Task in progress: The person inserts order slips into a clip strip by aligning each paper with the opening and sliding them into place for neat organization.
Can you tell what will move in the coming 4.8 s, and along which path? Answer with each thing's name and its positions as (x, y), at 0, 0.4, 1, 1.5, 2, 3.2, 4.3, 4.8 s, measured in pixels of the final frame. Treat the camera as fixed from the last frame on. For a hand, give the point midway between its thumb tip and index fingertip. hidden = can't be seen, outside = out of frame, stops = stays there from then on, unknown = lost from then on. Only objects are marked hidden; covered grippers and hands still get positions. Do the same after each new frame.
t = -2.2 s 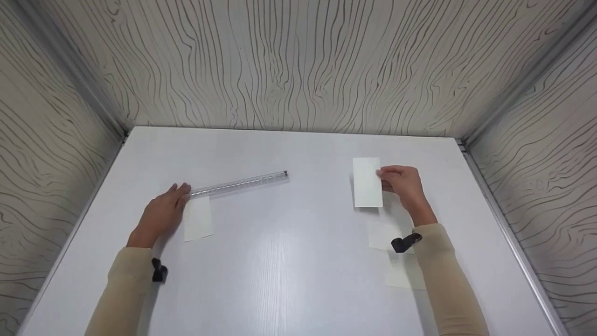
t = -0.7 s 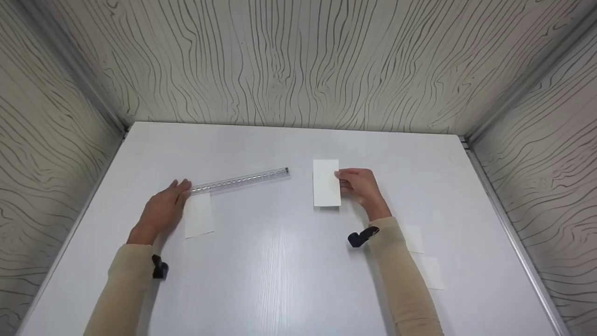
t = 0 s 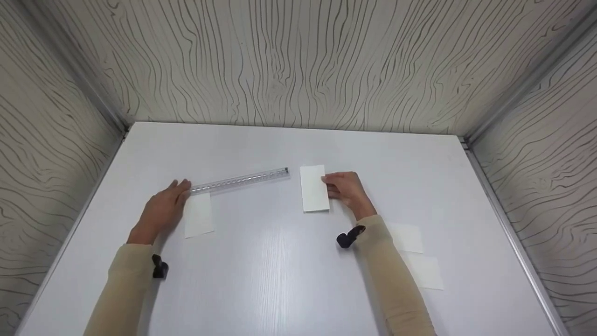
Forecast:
white paper order slip: (314, 189) (309, 189) (305, 190) (301, 189) (297, 189) (287, 191) (276, 194) (271, 194)
right hand: (330, 186) (324, 187) (320, 188) (317, 189) (313, 188) (303, 189) (291, 191) (287, 191)

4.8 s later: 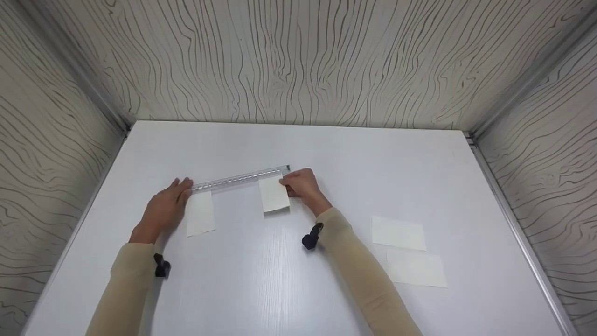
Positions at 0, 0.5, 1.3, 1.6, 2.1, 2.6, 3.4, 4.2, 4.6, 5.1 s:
white paper order slip: (273, 192) (265, 193) (259, 195) (255, 196) (252, 197) (244, 199) (233, 201) (229, 203) stops
right hand: (289, 189) (280, 191) (274, 192) (271, 193) (267, 194) (260, 195) (250, 197) (245, 197) stops

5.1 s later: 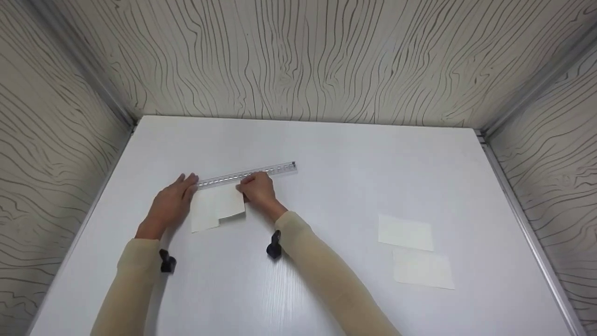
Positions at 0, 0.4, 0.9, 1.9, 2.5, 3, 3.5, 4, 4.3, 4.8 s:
right hand: (247, 195) (247, 195) (251, 194) (260, 191) (273, 184) (304, 184) (333, 191) (365, 203) (378, 212) (390, 228)

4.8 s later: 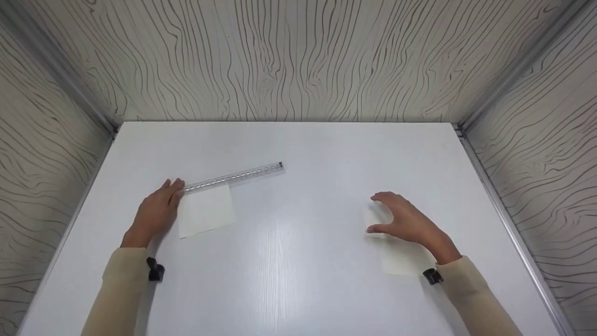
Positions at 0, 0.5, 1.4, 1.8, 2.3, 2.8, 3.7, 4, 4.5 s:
white paper order slip: (391, 227) (391, 227) (391, 227) (393, 226) (395, 223) (394, 224) (384, 210) (371, 204) (354, 190)
right hand: (376, 222) (383, 227) (382, 227) (383, 226) (386, 223) (388, 220) (390, 199) (386, 192) (371, 182)

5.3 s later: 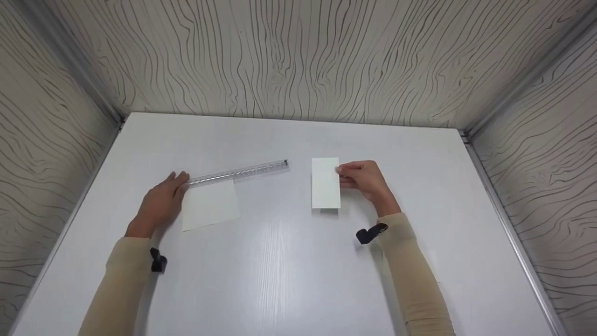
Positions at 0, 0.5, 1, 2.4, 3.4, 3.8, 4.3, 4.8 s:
white paper order slip: (326, 183) (315, 183) (306, 182) (299, 184) (285, 184) (282, 184) (276, 186) (271, 187)
right hand: (345, 177) (334, 179) (325, 180) (316, 181) (300, 178) (297, 179) (291, 180) (287, 180)

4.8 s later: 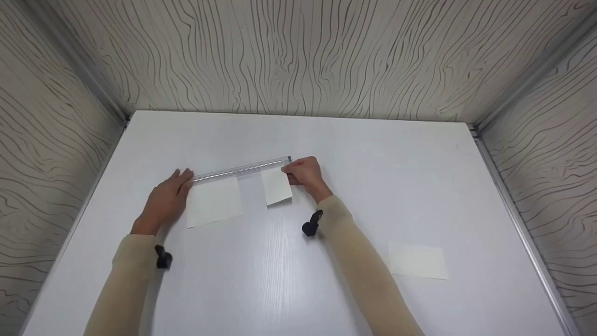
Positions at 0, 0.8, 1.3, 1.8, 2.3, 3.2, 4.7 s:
white paper order slip: (275, 184) (265, 186) (261, 187) (254, 188) stops
right hand: (291, 177) (281, 179) (276, 180) (269, 181) (268, 181) (268, 180) (298, 175)

